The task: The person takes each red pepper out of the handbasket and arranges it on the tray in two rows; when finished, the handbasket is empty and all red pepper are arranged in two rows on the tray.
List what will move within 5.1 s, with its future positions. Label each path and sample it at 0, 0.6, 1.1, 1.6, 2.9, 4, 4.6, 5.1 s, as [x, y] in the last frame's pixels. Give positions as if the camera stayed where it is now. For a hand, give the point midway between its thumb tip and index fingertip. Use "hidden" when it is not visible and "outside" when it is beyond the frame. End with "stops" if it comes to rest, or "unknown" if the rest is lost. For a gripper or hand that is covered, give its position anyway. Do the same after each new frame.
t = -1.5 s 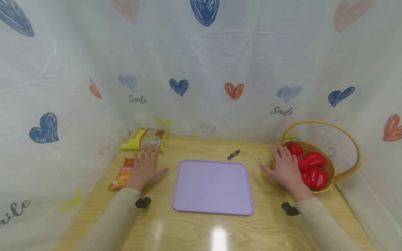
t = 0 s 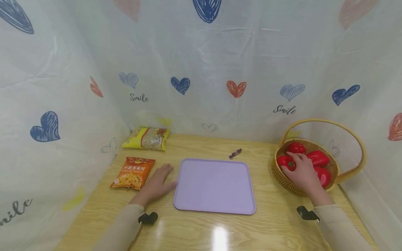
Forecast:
red bell pepper: [286, 163] [286, 163] [286, 162] [286, 162] [287, 158] [274, 158] [262, 161] [251, 163]
right hand: [284, 163] [284, 164] [286, 164] [286, 164] [285, 159] [272, 157] [260, 161] [248, 164]

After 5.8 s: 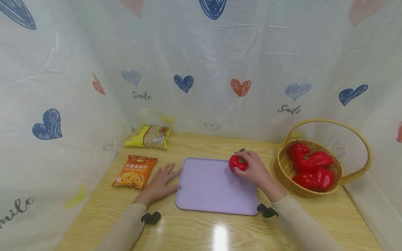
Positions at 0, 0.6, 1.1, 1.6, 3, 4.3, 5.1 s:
red bell pepper: [237, 165] [223, 164] [211, 163] [200, 162] [194, 158] stops
right hand: [234, 164] [219, 163] [206, 163] [195, 161] [189, 157] [200, 159] [214, 162]

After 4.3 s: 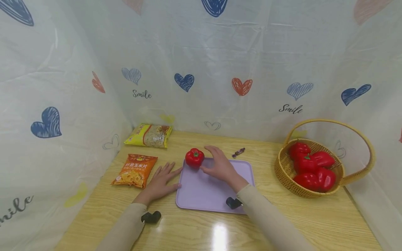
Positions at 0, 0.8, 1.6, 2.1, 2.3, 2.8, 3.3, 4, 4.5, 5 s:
right hand: [200, 158] [214, 161] [231, 163] [244, 165] [250, 165] [267, 165] [283, 162] [298, 157] [304, 157] [305, 159]

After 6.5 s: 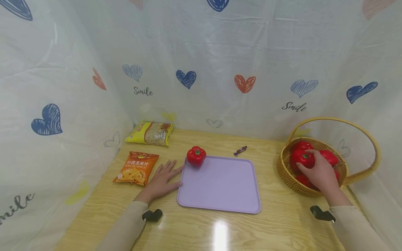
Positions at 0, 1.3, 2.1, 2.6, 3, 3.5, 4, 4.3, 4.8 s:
red bell pepper: [301, 160] [292, 157] [271, 159] [257, 160] [247, 160] [234, 159] [225, 157] [221, 157] [220, 157]
right hand: [303, 160] [293, 156] [272, 161] [257, 163] [246, 161] [233, 161] [224, 159] [221, 159] [219, 158]

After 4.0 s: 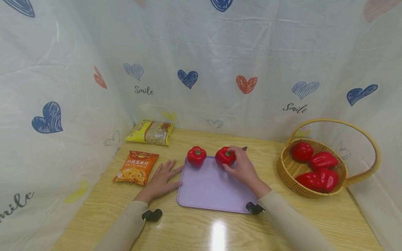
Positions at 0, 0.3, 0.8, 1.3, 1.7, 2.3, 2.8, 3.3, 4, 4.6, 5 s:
right hand: [225, 160] [221, 160] [220, 158] [220, 158] [223, 159] [239, 160] [258, 161] [277, 164] [301, 172] [307, 176] [306, 176]

